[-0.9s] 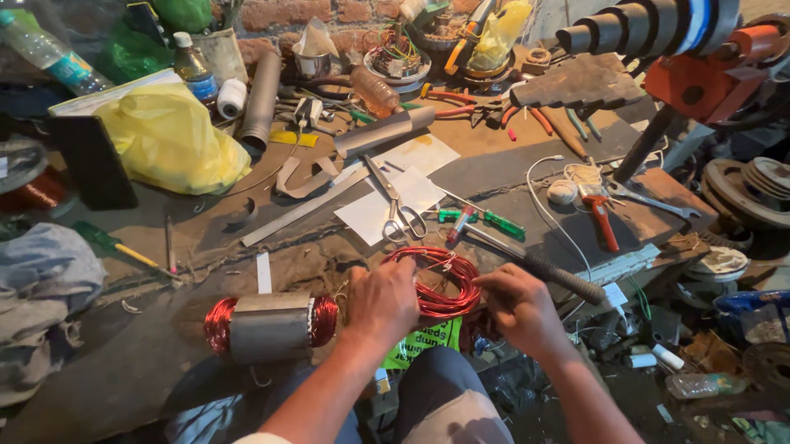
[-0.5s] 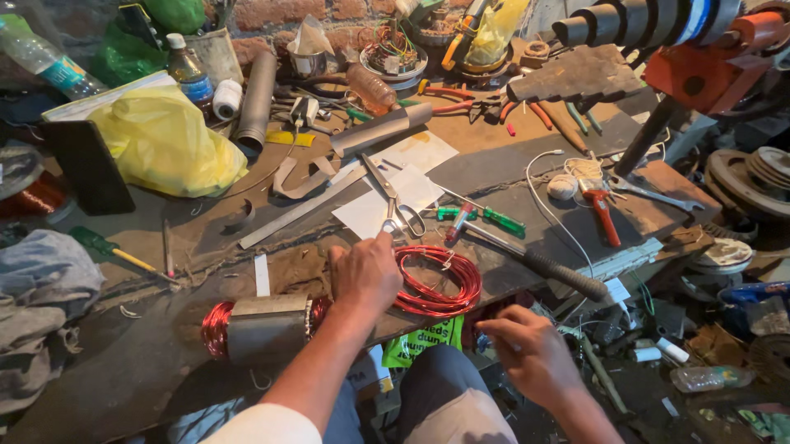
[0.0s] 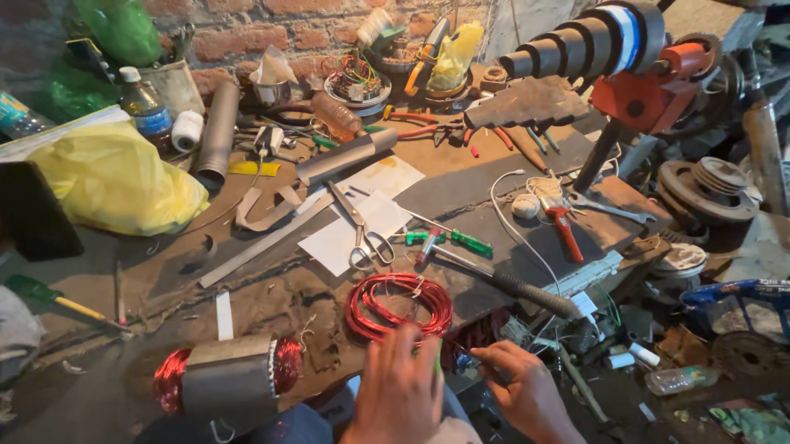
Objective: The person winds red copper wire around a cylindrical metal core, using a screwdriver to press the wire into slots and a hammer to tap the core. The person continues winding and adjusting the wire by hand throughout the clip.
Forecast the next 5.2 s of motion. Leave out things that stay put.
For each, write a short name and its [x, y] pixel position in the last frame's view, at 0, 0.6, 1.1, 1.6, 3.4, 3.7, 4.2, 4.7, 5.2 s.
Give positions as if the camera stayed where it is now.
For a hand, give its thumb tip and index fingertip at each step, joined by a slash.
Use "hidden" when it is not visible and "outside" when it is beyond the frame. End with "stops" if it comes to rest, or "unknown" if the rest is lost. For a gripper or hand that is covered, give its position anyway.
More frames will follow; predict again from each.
red-handled combination pliers: [427, 126] [427, 126] [427, 126] [427, 126] [411, 121] [412, 113] [579, 410] [499, 406] [507, 386]
left hand: [434, 377]/[428, 349] [362, 405]/[362, 386] [289, 418]/[285, 387] [321, 363]/[319, 339] [292, 326]/[273, 312] [286, 304]/[267, 291] [458, 338]/[455, 319] [477, 318]/[478, 316] [475, 328]/[482, 320]
right hand: [485, 376]/[473, 351] [434, 400]/[426, 383] [344, 404]/[338, 391] [378, 349]/[373, 343] [408, 119]/[388, 101] [446, 166]/[447, 133] outside/[561, 410] outside/[493, 408] [534, 443]/[492, 378]

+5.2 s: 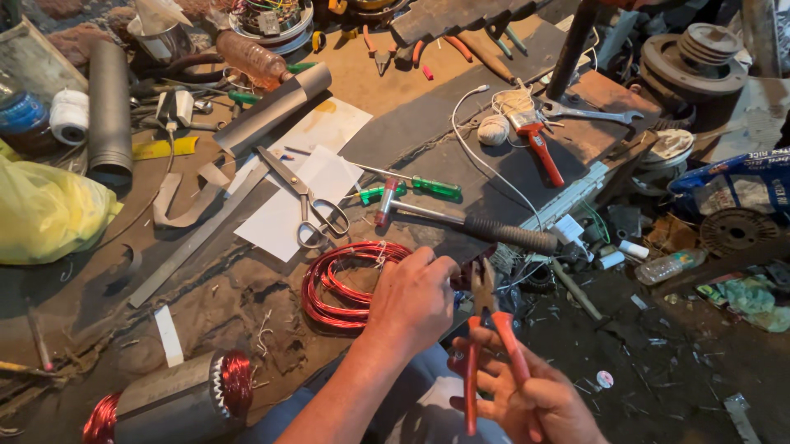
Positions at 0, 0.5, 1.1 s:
red-handled combination pliers: [491, 335] [522, 341] [523, 365]
left hand: [445, 287]/[453, 277] [468, 308]/[467, 290] [502, 320]/[497, 316]
right hand: [522, 398]/[474, 331] [541, 403]/[514, 345] [546, 443]/[508, 369]

